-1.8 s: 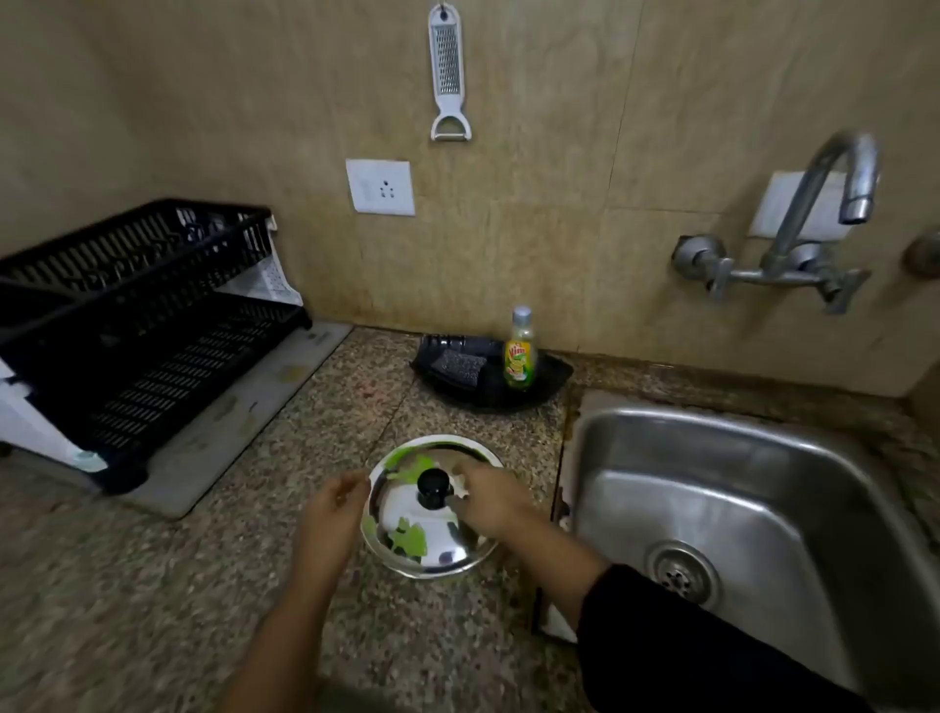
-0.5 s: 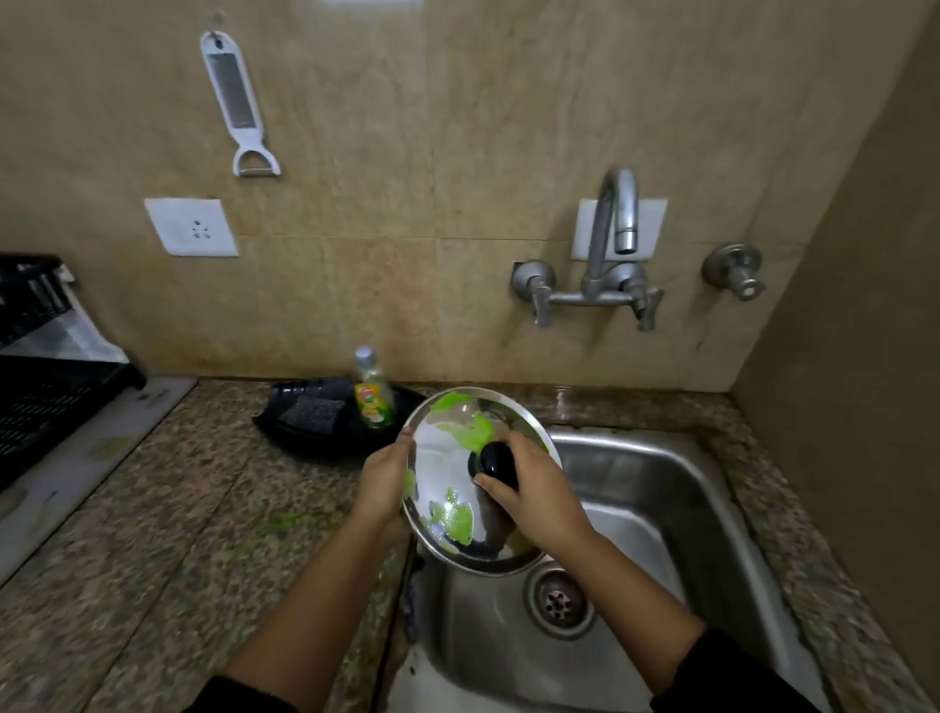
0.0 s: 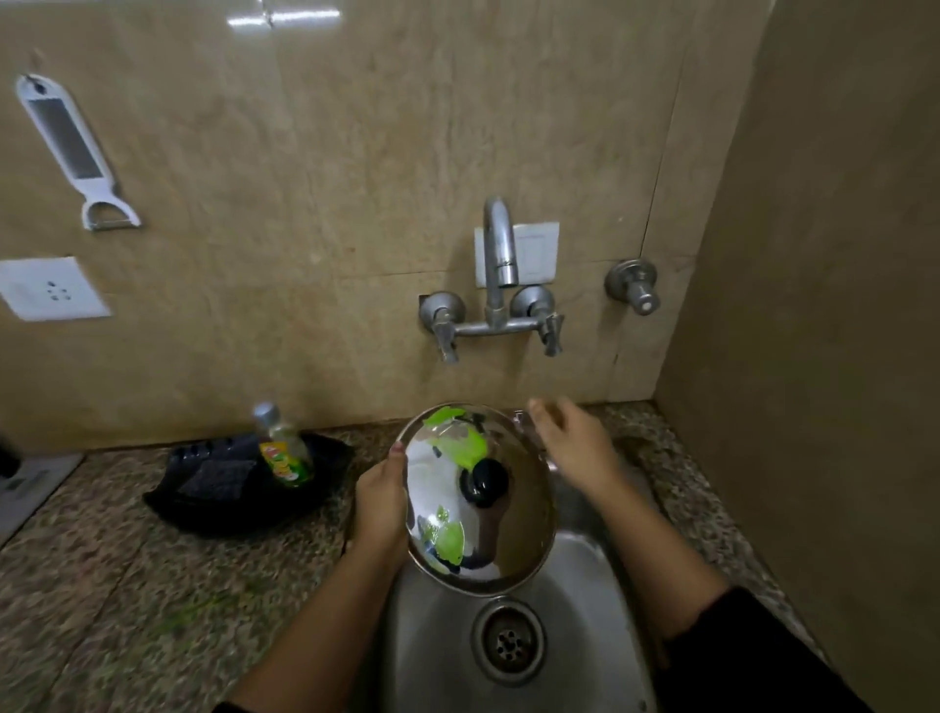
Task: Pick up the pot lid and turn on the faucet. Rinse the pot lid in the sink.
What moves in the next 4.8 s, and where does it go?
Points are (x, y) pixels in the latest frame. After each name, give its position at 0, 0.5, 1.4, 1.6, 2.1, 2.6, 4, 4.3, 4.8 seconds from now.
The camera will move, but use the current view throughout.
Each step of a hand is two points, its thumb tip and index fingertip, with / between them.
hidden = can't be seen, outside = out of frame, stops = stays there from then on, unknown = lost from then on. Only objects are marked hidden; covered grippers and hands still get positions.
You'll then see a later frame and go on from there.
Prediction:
steel pot lid with black knob: (476, 500) (488, 485) (515, 485) (514, 487) (499, 479) (495, 489) (478, 467) (503, 454) (502, 465)
left hand: (399, 444)/(424, 465) (421, 424)/(440, 445) (456, 420)/(477, 427) (455, 420)/(473, 432) (433, 420)/(451, 435) (449, 404)/(453, 436) (411, 421)/(426, 438) (446, 402)/(465, 429) (451, 406)/(454, 442)
right hand: (529, 401)/(532, 416) (541, 314)/(539, 330) (467, 447)/(474, 396) (483, 443)/(492, 395) (528, 411)/(532, 392) (464, 394)/(469, 401) (498, 456)/(485, 413) (504, 409)/(511, 409) (501, 388)/(509, 395)

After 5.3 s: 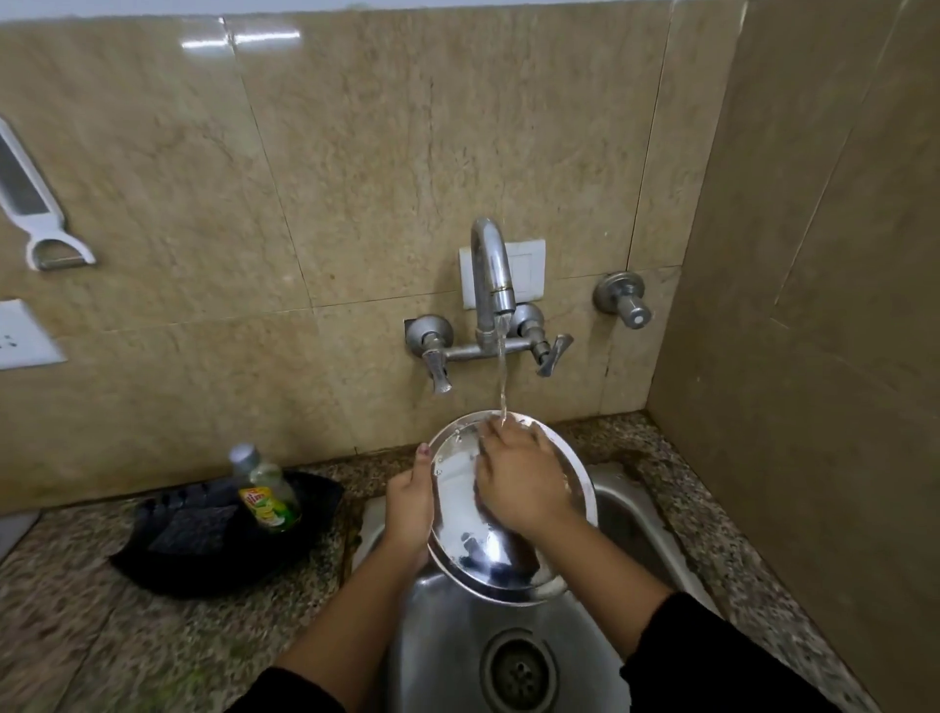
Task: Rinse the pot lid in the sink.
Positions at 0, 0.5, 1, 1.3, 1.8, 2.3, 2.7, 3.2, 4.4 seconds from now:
steel pot lid with black knob: (508, 507) (481, 512) (468, 524) (457, 541) (481, 557) (495, 536) (506, 514) (502, 512) (499, 543)
left hand: (425, 446)/(452, 476) (398, 456)/(422, 486) (388, 479)/(407, 507) (394, 524)/(405, 542) (386, 492)/(423, 506) (422, 492)/(444, 502) (441, 487)/(454, 496) (435, 480)/(449, 494) (453, 490)/(458, 486)
right hand: (481, 454)/(480, 421) (542, 494)/(530, 449) (520, 568)/(510, 509) (496, 571)/(470, 547) (490, 480)/(488, 472) (442, 570)/(427, 508) (449, 541)/(441, 484) (454, 547)/(443, 489) (487, 437)/(500, 455)

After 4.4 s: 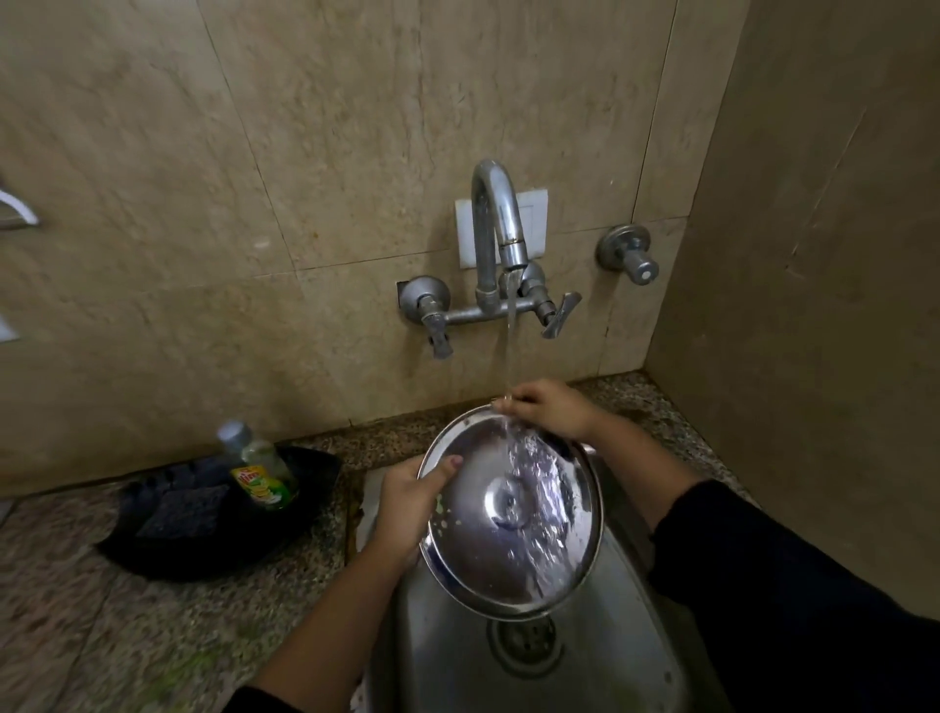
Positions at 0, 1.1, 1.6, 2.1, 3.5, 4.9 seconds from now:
steel pot lid with black knob: (510, 510) (517, 488) (516, 494) (514, 505) (533, 465) (542, 492)
left hand: (460, 459)/(464, 455) (475, 435)/(481, 432) (478, 445)/(484, 438) (464, 455)/(469, 443) (448, 424)/(478, 434) (462, 438)/(483, 447)
right hand: (492, 403)/(506, 421) (459, 404)/(461, 406) (481, 394)/(487, 399) (511, 394)/(515, 403) (459, 498)/(459, 438) (489, 419)/(497, 381)

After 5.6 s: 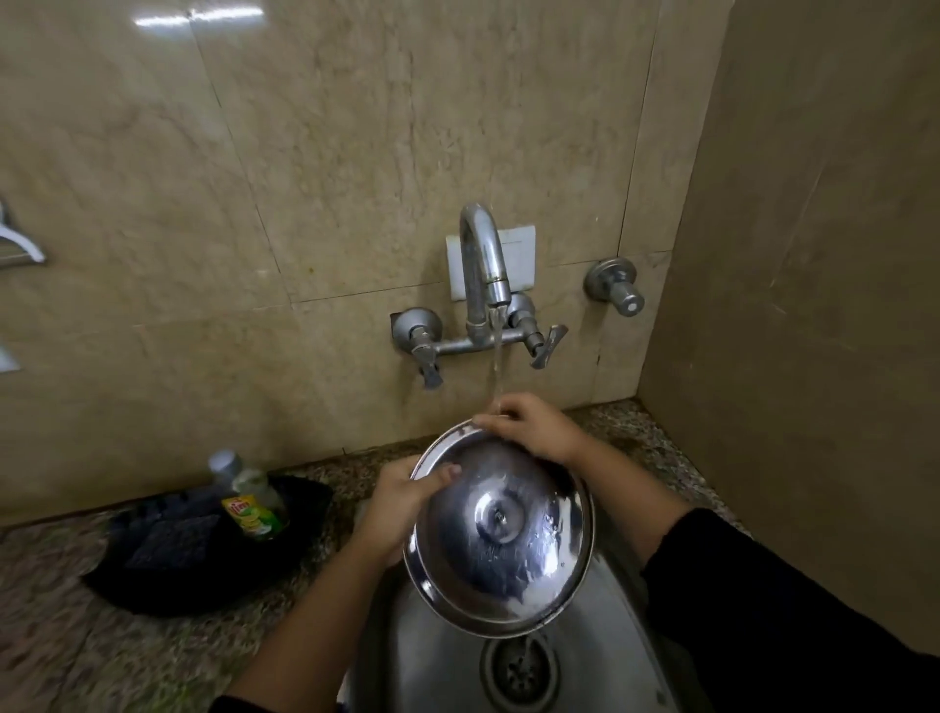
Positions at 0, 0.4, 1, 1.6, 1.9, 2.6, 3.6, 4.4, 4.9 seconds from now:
steel pot lid with black knob: (499, 525) (500, 526) (503, 539) (474, 529) (497, 546) (505, 537) (489, 502) (490, 511) (478, 483)
left hand: (457, 470)/(461, 463) (459, 464)/(464, 460) (457, 462)/(467, 465) (416, 499)/(428, 498) (413, 491)/(444, 572) (450, 459)/(467, 477) (425, 442)/(443, 457) (424, 443)/(435, 469) (400, 453)/(417, 462)
right hand: (472, 420)/(487, 433) (467, 419)/(490, 430) (457, 424)/(481, 438) (511, 601)/(497, 545) (518, 499)/(519, 515) (452, 445)/(453, 441) (516, 402)/(529, 432) (474, 414)/(475, 415) (513, 380)/(517, 415)

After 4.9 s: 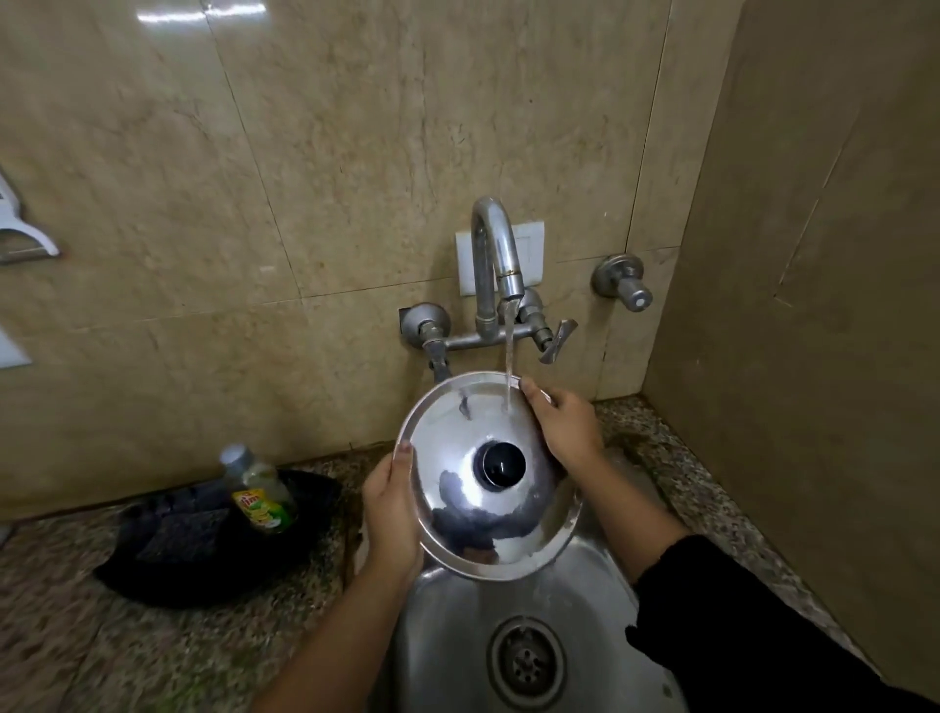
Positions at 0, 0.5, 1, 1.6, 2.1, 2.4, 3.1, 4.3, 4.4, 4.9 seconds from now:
steel pot lid with black knob: (489, 476) (504, 498) (480, 483) (486, 459) (496, 470) (523, 494) (506, 501) (488, 490) (485, 482) (510, 484)
left hand: (411, 446)/(429, 455) (434, 439)/(450, 451) (408, 428)/(429, 449) (437, 413)/(462, 440) (435, 424)/(458, 455) (456, 430)/(475, 459) (444, 422)/(462, 454) (412, 451)/(432, 476) (409, 452)/(433, 472) (440, 441)/(461, 455)
right hand: (523, 374)/(527, 410) (498, 391)/(521, 418) (517, 459)/(512, 415) (497, 415)/(504, 426) (505, 415)/(507, 431) (481, 416)/(497, 424) (511, 402)/(516, 415) (511, 538)/(507, 487) (486, 566)/(465, 517) (525, 523)/(515, 507)

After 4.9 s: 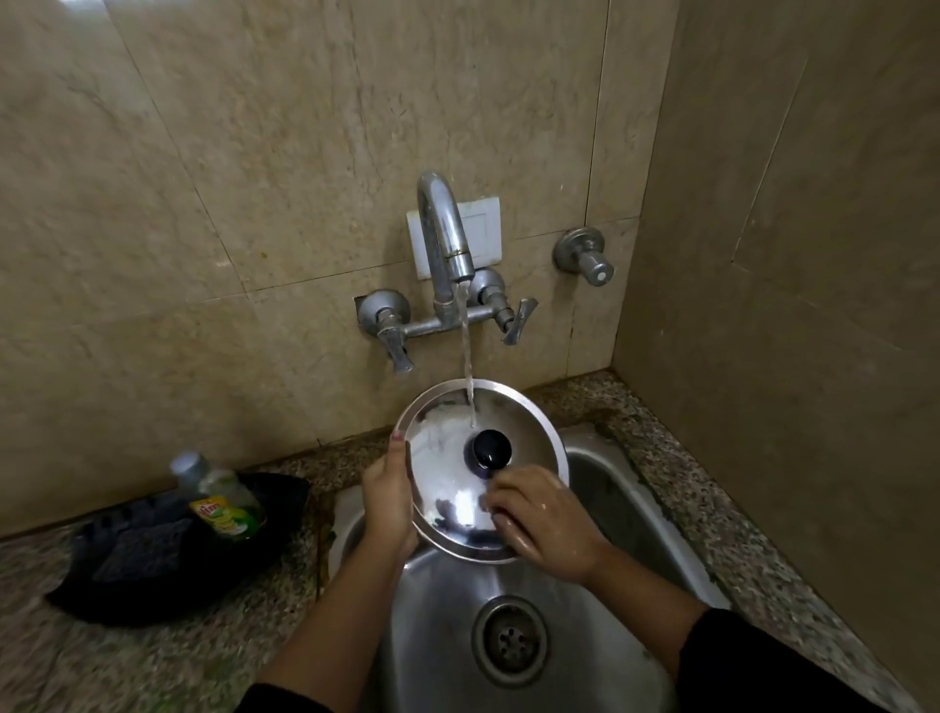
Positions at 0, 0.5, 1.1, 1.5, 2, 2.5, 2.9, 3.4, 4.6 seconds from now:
steel pot lid with black knob: (479, 470) (483, 478) (479, 499) (442, 476) (502, 496) (489, 490) (480, 501) (480, 477) (434, 474)
left hand: (404, 432)/(427, 444) (408, 432)/(432, 446) (400, 465)/(433, 480) (358, 462)/(387, 461) (450, 466)/(452, 452) (442, 452)/(447, 438) (409, 425)/(435, 437) (397, 428)/(429, 447) (358, 469)/(392, 462)
right hand: (496, 508)/(485, 493) (452, 439)/(446, 392) (474, 531)/(437, 502) (473, 419)/(468, 407) (541, 424)/(540, 432) (461, 396)/(470, 405) (448, 387)/(474, 400) (426, 538)/(412, 472) (467, 386)/(480, 420)

